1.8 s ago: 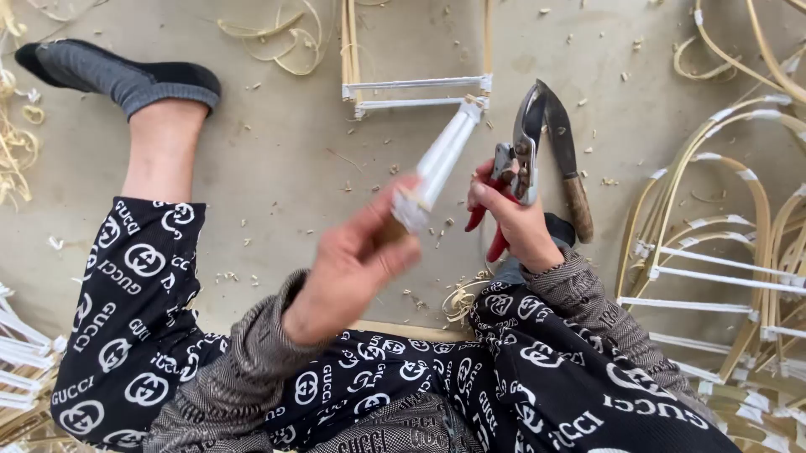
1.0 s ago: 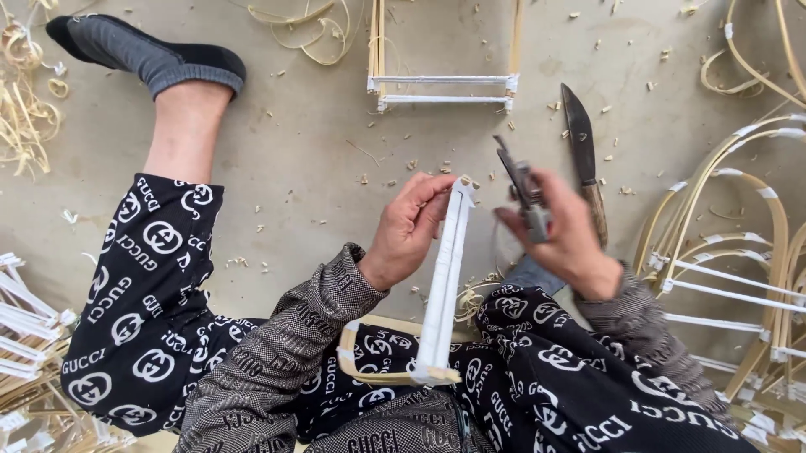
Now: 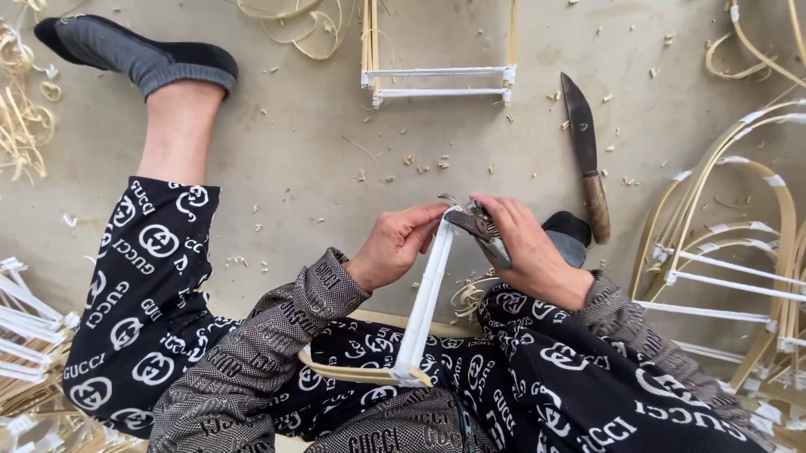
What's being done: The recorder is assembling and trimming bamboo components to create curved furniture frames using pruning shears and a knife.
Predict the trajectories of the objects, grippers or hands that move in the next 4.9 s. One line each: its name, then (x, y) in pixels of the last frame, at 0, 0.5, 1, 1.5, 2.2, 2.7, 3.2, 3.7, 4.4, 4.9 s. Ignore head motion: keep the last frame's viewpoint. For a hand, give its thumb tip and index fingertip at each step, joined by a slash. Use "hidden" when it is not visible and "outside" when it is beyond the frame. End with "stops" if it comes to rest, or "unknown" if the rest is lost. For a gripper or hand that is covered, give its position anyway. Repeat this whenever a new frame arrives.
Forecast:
red-handled pruning shears: (479, 226) (469, 212) (449, 216) (439, 195) stops
green-handled scissors: hidden hidden hidden hidden hidden (539, 380) (591, 380) (640, 233) (501, 219) (517, 220)
arched bamboo frame with white crossbar: (390, 308) (400, 301) (329, 244) (373, 212) (350, 211) (340, 230) (350, 244) (340, 303) (316, 269) (315, 253)
left hand: (431, 226)/(450, 204) (424, 207)/(439, 188) (408, 182)/(412, 161) (421, 147)/(433, 136) (423, 118)/(442, 115) (409, 146)/(426, 118) (412, 156)/(431, 136) (401, 228)/(425, 204) (417, 245)/(440, 235) (385, 201)/(401, 191)
right hand: (487, 249)/(475, 194) (462, 221)/(466, 196) (441, 250)/(467, 181) (612, 369)/(614, 356) (563, 369)/(593, 378) (532, 389)/(545, 388) (598, 377)/(610, 372) (607, 251)/(654, 217) (510, 232)/(505, 196) (510, 243)/(531, 209)

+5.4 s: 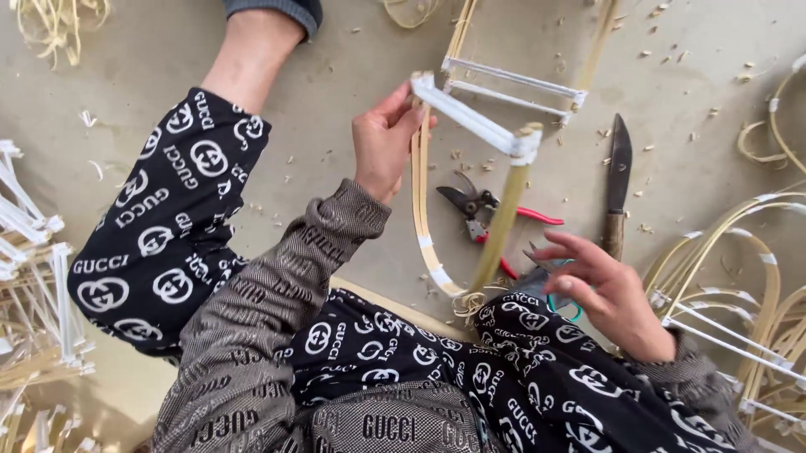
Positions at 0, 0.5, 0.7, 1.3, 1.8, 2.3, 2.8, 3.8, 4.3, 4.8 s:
red-handled pruning shears: (482, 216) (482, 216) (482, 216) (491, 218) (577, 175) (551, 183) (718, 179) (593, 188) (580, 212) (633, 153)
arched bamboo frame with white crossbar: (469, 182) outside hidden hidden hidden hidden hidden hidden hidden hidden
arched bamboo frame with white crossbar: (535, 28) (535, 28) (535, 28) (499, 34) (438, 189) (452, 212) (433, 270) (495, 275) (475, 294) (453, 144)
arched bamboo frame with white crossbar: (529, 48) (529, 48) (529, 48) (553, 22) (491, 199) (515, 138) stops
left hand: (424, 109)/(422, 81) (523, 108)/(560, 76) (578, 96)/(594, 87) outside (483, 93)/(504, 77) (500, 86)/(529, 62) (494, 153)/(517, 130) (571, 214)/(589, 187) (527, 189)/(547, 174) (423, 82)/(428, 62)
right hand: (555, 285)/(552, 234) outside (755, 217)/(748, 198) (501, 268)/(520, 198) (558, 215)/(554, 179) (579, 205)/(603, 163) (654, 183)/(701, 144) (547, 225)/(545, 209) (600, 234)/(631, 177) (600, 211)/(592, 173)

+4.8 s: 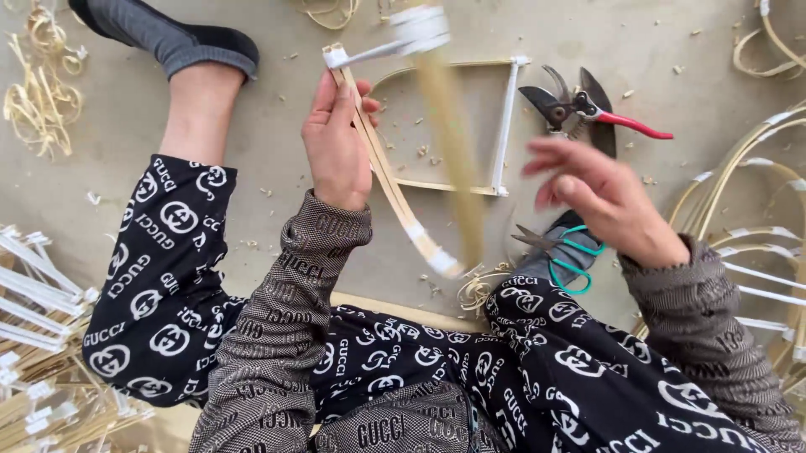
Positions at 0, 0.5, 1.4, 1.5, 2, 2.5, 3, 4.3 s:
red-handled pruning shears: (570, 113) (570, 113) (669, 145) (765, 160) (532, 207) (499, 198) (560, 128) (546, 188)
arched bamboo frame with white crossbar: (409, 138) outside hidden hidden hidden hidden hidden hidden
arched bamboo frame with white crossbar: (443, 126) (444, 127) (424, 301) (417, 302) (432, 305) (413, 276) (442, 175) (429, 288)
left hand: (352, 88)/(355, 65) (507, 75)/(516, 45) (466, 189)/(488, 171) (470, 194)/(494, 175) (466, 198)/(489, 176) (455, 196)/(475, 177) (386, 120)/(386, 84) (464, 187)/(483, 163)
right hand: (551, 185)/(540, 145) outside (621, 176)/(648, 129) (651, 166)/(709, 121) (546, 229)/(549, 161) (500, 216)/(494, 164) (528, 152)/(525, 139) (535, 217)/(543, 150)

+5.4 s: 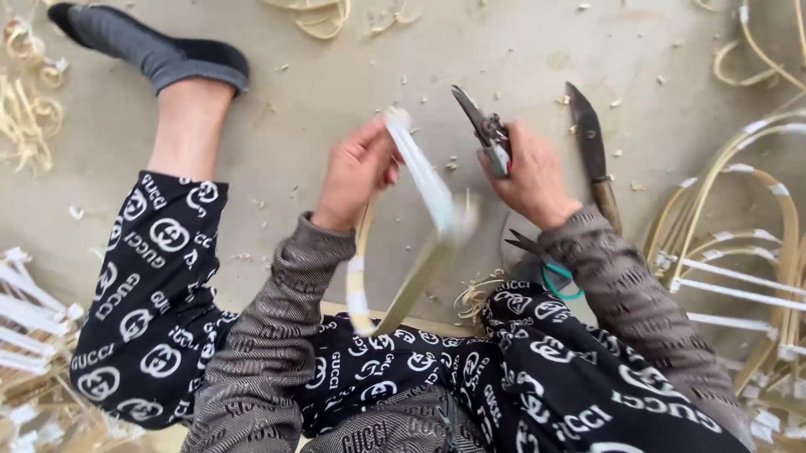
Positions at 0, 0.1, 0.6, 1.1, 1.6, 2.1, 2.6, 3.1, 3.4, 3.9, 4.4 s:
red-handled pruning shears: (491, 136) (482, 162) (486, 166) (486, 166) (496, 158) (619, 112) (587, 150) (541, 180) (695, 147) (498, 193) (494, 188)
arched bamboo frame with white crossbar: (405, 226) (401, 167) (560, 85) hidden hidden hidden hidden hidden hidden hidden hidden
arched bamboo frame with white crossbar: hidden hidden hidden hidden outside (522, 77) (471, 147) (340, 235) (393, 284) (413, 269) (409, 260)
arched bamboo frame with white crossbar: hidden hidden hidden hidden (306, 16) (399, 122) stops
left hand: (391, 141)/(406, 124) (344, 111)/(360, 94) (400, 83)/(390, 46) outside outside (402, 178)/(436, 156) (404, 91)/(370, 34) (421, 152)/(445, 123) (434, 179)/(456, 160) (449, 183)/(467, 162) (448, 185)/(467, 171)
right hand: (479, 161)/(499, 135) (473, 190)/(492, 129) (612, 154)/(602, 142) (620, 177)/(629, 135) (515, 197)/(526, 144) (558, 158)/(551, 140) (524, 183)/(530, 182) (529, 200)/(552, 155) (591, 163)/(625, 127) (513, 220)/(503, 165) (496, 203)/(495, 169)

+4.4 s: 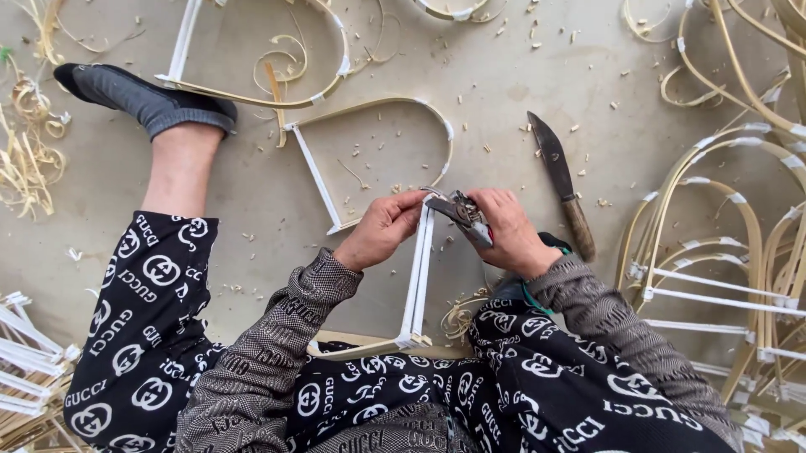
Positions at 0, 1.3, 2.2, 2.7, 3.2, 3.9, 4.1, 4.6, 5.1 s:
red-handled pruning shears: (466, 214) (526, 191) (477, 224) (483, 181) (521, 131) stops
arched bamboo frame with white crossbar: (390, 289) (399, 306) (401, 314) (420, 292) (412, 158) hidden hidden hidden hidden
arched bamboo frame with white crossbar: (370, 159) (370, 159) (370, 159) (370, 159) (370, 159) (372, 155) (378, 158) (431, 199) (396, 155)
left hand: (423, 214)/(440, 200) (428, 210)/(446, 192) (432, 225)/(449, 207) (428, 211)/(443, 197) (343, 148)/(337, 114) (393, 192)/(416, 209) (400, 202)/(420, 207) (409, 193)/(416, 178) (350, 161)/(358, 146)
right hand: (470, 228)/(465, 196) (512, 203)/(535, 162) (498, 257)/(471, 196) (464, 186)/(469, 169) (504, 161)/(498, 140) (772, 106)/(754, 77) (499, 157)/(489, 171) (447, 221)/(449, 242) (484, 224)/(477, 213)

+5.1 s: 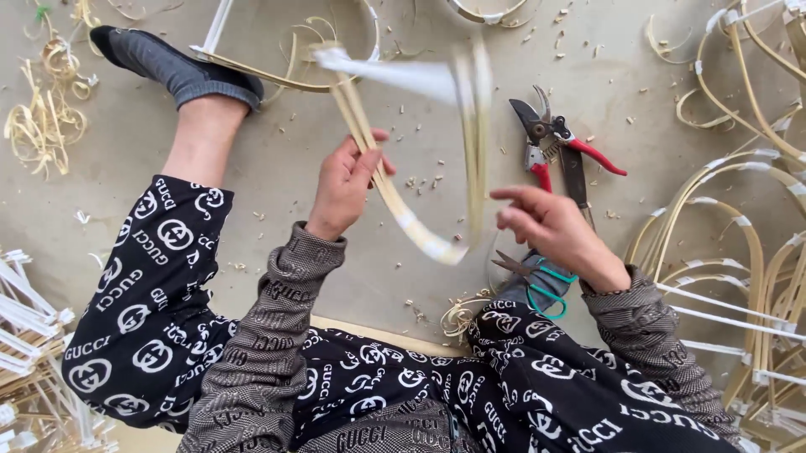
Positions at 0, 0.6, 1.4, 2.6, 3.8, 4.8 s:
red-handled pruning shears: (548, 136) (548, 136) (548, 160) (478, 220) (535, 166) (513, 203)
arched bamboo frame with white crossbar: (416, 145) (450, 258) (398, 288) (400, 298) (452, 247) (394, 302)
left hand: (368, 146)/(377, 133) (464, 179)/(470, 144) (430, 206)/(444, 183) (433, 217)/(449, 200) (446, 201)/(460, 162) (433, 215)/(450, 200)
right hand: (498, 221)/(491, 210) (459, 289)/(433, 294) (531, 193)/(556, 151) (495, 247)/(476, 190) (488, 194)/(489, 173) (510, 214)/(522, 168)

